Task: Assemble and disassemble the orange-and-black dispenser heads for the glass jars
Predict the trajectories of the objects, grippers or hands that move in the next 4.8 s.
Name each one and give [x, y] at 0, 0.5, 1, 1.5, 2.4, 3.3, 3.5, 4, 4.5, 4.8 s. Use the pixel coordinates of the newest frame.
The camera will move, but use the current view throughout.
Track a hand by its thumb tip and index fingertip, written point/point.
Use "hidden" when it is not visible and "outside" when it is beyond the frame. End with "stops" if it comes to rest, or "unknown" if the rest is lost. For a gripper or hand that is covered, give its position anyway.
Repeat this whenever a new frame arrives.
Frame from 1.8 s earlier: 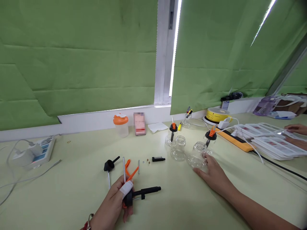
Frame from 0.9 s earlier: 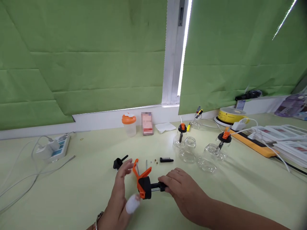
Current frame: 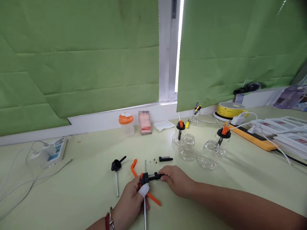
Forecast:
black dispenser cap with metal spout: [145, 179] [143, 176] [142, 175] stops
orange lever: [152, 197] [152, 193] [151, 191] stops
black measuring tube: [160, 176] [155, 172] [155, 171] stops
left hand: [151, 182]/[151, 186] [150, 178]/[147, 186] [148, 177]/[145, 186] [148, 177]/[146, 184] [148, 175]/[144, 184] stops
right hand: [162, 177]/[159, 181] [158, 176]/[152, 167] [157, 174]/[153, 170] stops

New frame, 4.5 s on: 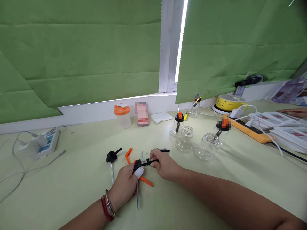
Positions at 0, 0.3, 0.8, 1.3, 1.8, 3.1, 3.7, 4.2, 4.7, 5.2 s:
black dispenser cap with metal spout: [138, 165] [137, 165] [141, 165] [146, 170] [146, 170] [146, 170] [149, 178] [152, 192] [150, 185] [149, 175]
orange lever: [145, 181] [144, 181] [144, 183] [147, 191] [148, 191] [148, 191] [148, 201] [144, 213] [142, 207] [143, 194]
black measuring tube: [153, 161] [151, 162] [158, 161] [163, 157] [165, 155] [160, 158] [161, 153] stops
thin metal rod: hidden hidden [147, 162] [153, 167] [153, 167] [153, 167] [157, 175] [162, 192] [160, 182] [157, 173]
left hand: [144, 167]/[140, 176] [144, 167]/[139, 176] [145, 169]/[141, 175] [149, 176]/[146, 179] [148, 176]/[144, 180] [148, 176]/[145, 180] [150, 185]/[147, 187] [152, 204]/[147, 202] [152, 193]/[149, 191] [148, 179]/[149, 181]
right hand: [153, 164]/[151, 160] [154, 164]/[151, 160] [160, 162]/[160, 161] [164, 155]/[165, 156] [167, 148]/[171, 152] [161, 162]/[160, 159] [164, 155]/[161, 154] [158, 173]/[147, 171] [155, 164]/[149, 160] [161, 181]/[151, 171]

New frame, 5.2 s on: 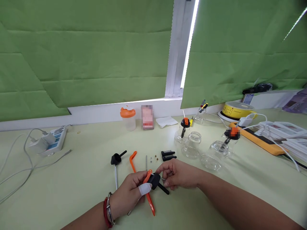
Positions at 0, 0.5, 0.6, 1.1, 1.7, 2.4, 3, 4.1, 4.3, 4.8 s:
black dispenser cap with metal spout: [154, 181] [151, 186] [152, 189] [164, 224] [159, 209] [167, 147] [156, 165] [103, 155] [105, 155] [106, 154]
orange lever: [149, 200] [143, 207] [143, 212] [153, 223] [149, 207] [128, 164] [130, 162] stops
thin metal rod: [163, 180] [159, 187] [148, 178] [162, 201] [142, 164] stops
left hand: [154, 185]/[155, 187] [156, 201]/[156, 194] [156, 203]/[154, 200] outside [162, 225]/[154, 219] [131, 162]/[128, 160] [138, 176]/[140, 162] [106, 154]/[103, 158] [108, 153]/[106, 158] [108, 153]/[108, 152]
right hand: [166, 188]/[156, 177] [162, 201]/[155, 186] [162, 202]/[156, 185] [154, 187]/[158, 190] [145, 172]/[143, 170] [164, 151]/[161, 145] [153, 175]/[150, 164] [189, 135]/[190, 128] [193, 134]/[194, 129] [196, 136]/[196, 125]

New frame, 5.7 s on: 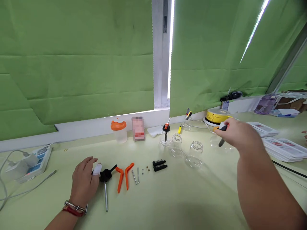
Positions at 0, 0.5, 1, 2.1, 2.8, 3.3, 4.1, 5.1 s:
clear glass jar: [221, 144] [176, 220] outside [126, 227] [125, 227] [120, 224] [137, 209] [149, 198]
orange-and-black dispenser head: [224, 128] [172, 182] [127, 200] [128, 196] [127, 195] [123, 194] [112, 186] [123, 204]
black measuring tube: [222, 142] [177, 220] outside [126, 228] [126, 229] [120, 229] [135, 206] [149, 197]
left hand: [98, 166]/[99, 160] [148, 205]/[153, 184] [132, 216]/[142, 192] [133, 197]/[137, 190] [133, 196]/[137, 190] [127, 190]/[134, 188] [113, 178]/[120, 170] [131, 185]/[128, 199]
right hand: [217, 132]/[224, 128] [160, 191]/[163, 176] [154, 163]/[157, 176] [152, 174]/[155, 182] [153, 180]/[156, 179] [156, 176]/[154, 180] [153, 178]/[150, 197] [164, 203]/[155, 170]

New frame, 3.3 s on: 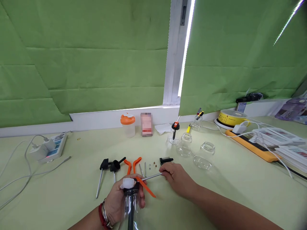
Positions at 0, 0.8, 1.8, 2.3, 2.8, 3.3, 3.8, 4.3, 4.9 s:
clear glass jar: [131, 211] [149, 199] [159, 191] [158, 188] [159, 191] [198, 180] [200, 172] [197, 159] [196, 158]
orange-and-black dispenser head: [132, 185] [124, 176] [133, 193] [132, 190] [135, 194] [132, 186] [133, 189] [134, 191] [140, 204]
black measuring tube: [130, 216] [146, 197] [159, 190] [156, 187] [157, 189] [155, 177] [156, 181] [157, 184] [160, 199]
left hand: [136, 182]/[143, 180] [124, 168]/[131, 162] [141, 177]/[138, 189] [140, 175]/[136, 187] [140, 175]/[138, 190] [133, 168]/[131, 187] [136, 169]/[132, 188] [138, 171]/[134, 189] [143, 180]/[142, 197]
right hand: [164, 172]/[161, 176] [162, 173]/[158, 191] [174, 198]/[164, 165] [171, 209]/[163, 170] [176, 202]/[167, 206] [198, 192]/[198, 169] [197, 184]/[201, 165] [194, 168]/[203, 152] [174, 208]/[159, 195]

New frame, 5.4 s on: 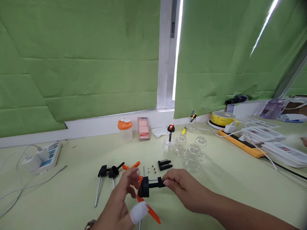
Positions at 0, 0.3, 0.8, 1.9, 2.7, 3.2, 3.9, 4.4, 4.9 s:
orange-and-black dispenser head: [144, 187] [140, 186] [140, 185] [140, 183] [140, 183] [140, 183] [140, 181] [151, 202] [151, 200]
black measuring tube: [163, 182] [156, 183] [157, 180] [154, 180] [153, 179] [154, 179] [159, 177] [167, 173] [167, 171]
left hand: [144, 199]/[138, 172] [149, 192]/[148, 183] [147, 185]/[145, 184] [147, 185]/[144, 186] [146, 183]/[142, 187] [146, 183]/[143, 186] [148, 185]/[143, 182] [157, 208]/[153, 193] [162, 204]/[160, 185]
right hand: [166, 179]/[167, 190] [160, 185]/[159, 192] [159, 184]/[153, 181] [157, 183]/[153, 179] [156, 182]/[152, 178] [156, 182]/[152, 178] [161, 179]/[159, 177] [170, 175]/[168, 174] [170, 170]/[168, 171]

